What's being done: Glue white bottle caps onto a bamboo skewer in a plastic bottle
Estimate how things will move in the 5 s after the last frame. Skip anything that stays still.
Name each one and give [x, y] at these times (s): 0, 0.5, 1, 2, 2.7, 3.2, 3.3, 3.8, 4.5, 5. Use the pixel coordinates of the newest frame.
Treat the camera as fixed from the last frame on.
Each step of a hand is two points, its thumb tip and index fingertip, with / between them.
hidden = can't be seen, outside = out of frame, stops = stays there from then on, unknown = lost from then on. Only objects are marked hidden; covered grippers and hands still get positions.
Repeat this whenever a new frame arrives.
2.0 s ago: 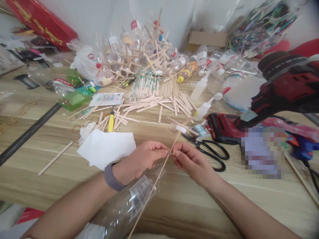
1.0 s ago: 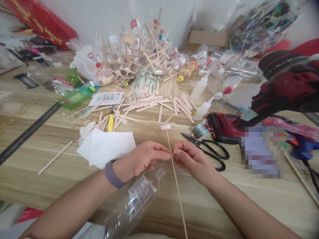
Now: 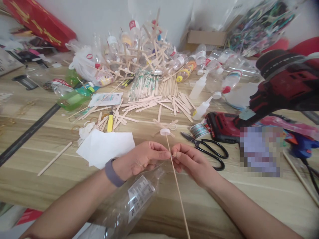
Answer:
left hand: [178, 155]/[166, 158] [176, 154]/[165, 155] [179, 156]/[166, 159] [177, 155]/[167, 160] [171, 152]/[167, 158] [168, 150]/[159, 158] [168, 149]/[163, 156] [168, 155]/[166, 162] [160, 158]/[162, 154] [166, 159]/[161, 169]
right hand: [174, 152]/[174, 158] [176, 142]/[175, 144] [170, 151]/[172, 155] [169, 152]/[170, 155] [172, 151]/[173, 158] [175, 154]/[174, 160] stops

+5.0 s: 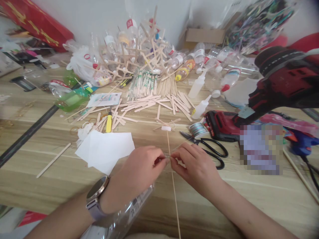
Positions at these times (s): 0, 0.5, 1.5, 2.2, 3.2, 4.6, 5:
bamboo skewer with white bottle cap: [172, 173] [172, 173] [169, 173] [169, 173] [171, 174] [173, 173] [181, 173]
thin string: [167, 157] [168, 155] [167, 155] [168, 154] [168, 153] [173, 152] [171, 152]
left hand: [165, 159]/[160, 169] [165, 155]/[170, 159] [163, 156]/[163, 160] [165, 155]/[167, 159] [165, 154]/[166, 159] stops
right hand: [174, 155]/[174, 162] [173, 154]/[172, 159] [171, 152]/[170, 157] [171, 152]/[170, 157] [172, 151]/[169, 154] [180, 150]/[180, 156] [176, 146]/[174, 152]

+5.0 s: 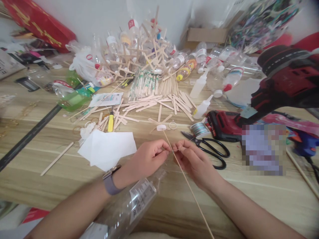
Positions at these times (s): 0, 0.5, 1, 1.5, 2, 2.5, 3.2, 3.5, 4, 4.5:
bamboo skewer with white bottle cap: [182, 173] [186, 172] [182, 171] [179, 171] [180, 168] [175, 172] [174, 165] [175, 163] [173, 163] [170, 161]
thin string: [172, 151] [174, 153] [174, 153] [172, 154] [173, 153] [172, 155] [169, 145] stops
left hand: [169, 152]/[170, 157] [173, 153]/[172, 159] [172, 151]/[169, 158] [171, 153]/[171, 159] [170, 152]/[171, 157] [176, 153]/[166, 157] [169, 142]/[163, 152] [170, 143]/[166, 151] [170, 142]/[163, 148] [170, 143]/[166, 150]
right hand: [177, 145]/[176, 152] [176, 144]/[177, 151] [179, 149]/[176, 149] [177, 153]/[174, 157] [174, 151]/[175, 154] [173, 156]/[174, 160] [167, 154]/[171, 167] [169, 151]/[171, 162] [168, 154]/[170, 165] [167, 153]/[168, 157]

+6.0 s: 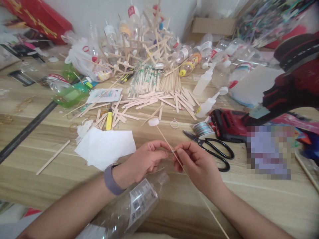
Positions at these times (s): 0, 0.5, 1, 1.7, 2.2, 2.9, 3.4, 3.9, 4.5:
bamboo skewer with white bottle cap: [183, 168] [175, 170] [184, 169] [192, 170] [183, 162] [182, 162] [180, 162] [181, 165] [183, 168]
thin string: [173, 153] [170, 156] [171, 152] [172, 151] [171, 155] [166, 152] [167, 151] [166, 152] [170, 150]
left hand: [172, 152]/[170, 153] [165, 157]/[167, 159] [174, 148]/[164, 154] [174, 146]/[169, 155] [171, 143]/[165, 152] [169, 147]/[165, 155] [168, 144]/[163, 152] [169, 148]/[162, 156] [170, 145]/[164, 156]
right hand: [174, 148]/[176, 154] [172, 149]/[174, 158] [172, 150]/[173, 159] [168, 157]/[171, 164] [178, 153]/[180, 158] [171, 152]/[171, 157] [175, 150]/[174, 154] [170, 152]/[171, 157] [171, 150]/[174, 155]

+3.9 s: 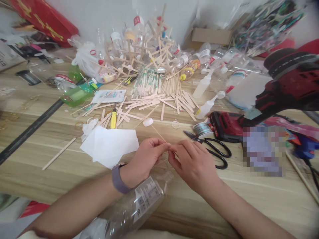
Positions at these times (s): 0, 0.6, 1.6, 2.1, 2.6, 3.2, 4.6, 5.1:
left hand: [172, 145]/[165, 153] [172, 143]/[167, 153] [175, 146]/[170, 156] [174, 146]/[172, 151] [171, 143]/[169, 144] [172, 145]/[171, 147] [176, 145]/[173, 153] [172, 146]/[174, 150]
right hand: [172, 149]/[173, 154] [174, 147]/[177, 152] [176, 147]/[178, 155] [174, 144]/[176, 152] [173, 149]/[172, 158] [173, 146]/[173, 153] [179, 147]/[177, 151] [177, 149]/[174, 153]

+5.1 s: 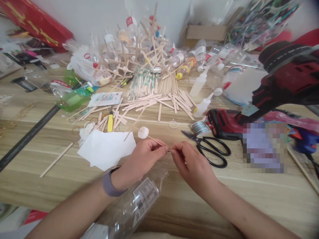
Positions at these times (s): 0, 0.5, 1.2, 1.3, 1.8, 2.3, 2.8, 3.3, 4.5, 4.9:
bamboo skewer with white bottle cap: [182, 159] [181, 163] [181, 164] [182, 164] [183, 164] [184, 166] [181, 164] stops
small translucent glue bottle: [203, 106] [203, 106] [203, 106] [203, 106] [203, 106] [203, 106] [203, 106] [205, 104] [197, 138] [199, 141]
left hand: [169, 148]/[171, 151] [167, 149]/[168, 157] [170, 152]/[169, 158] [172, 153]/[169, 159] [173, 154]/[172, 158] [169, 151]/[169, 153] [169, 150]/[167, 151] [169, 149]/[166, 151] [167, 151]/[168, 153] [168, 151]/[168, 154]
right hand: [174, 149]/[171, 154] [170, 150]/[171, 157] [171, 152]/[171, 158] [171, 152]/[171, 157] [170, 152]/[174, 154] [174, 144]/[175, 148] [212, 144]/[208, 148] [199, 110]/[204, 106] [196, 142]/[194, 132] [208, 145]/[198, 133]

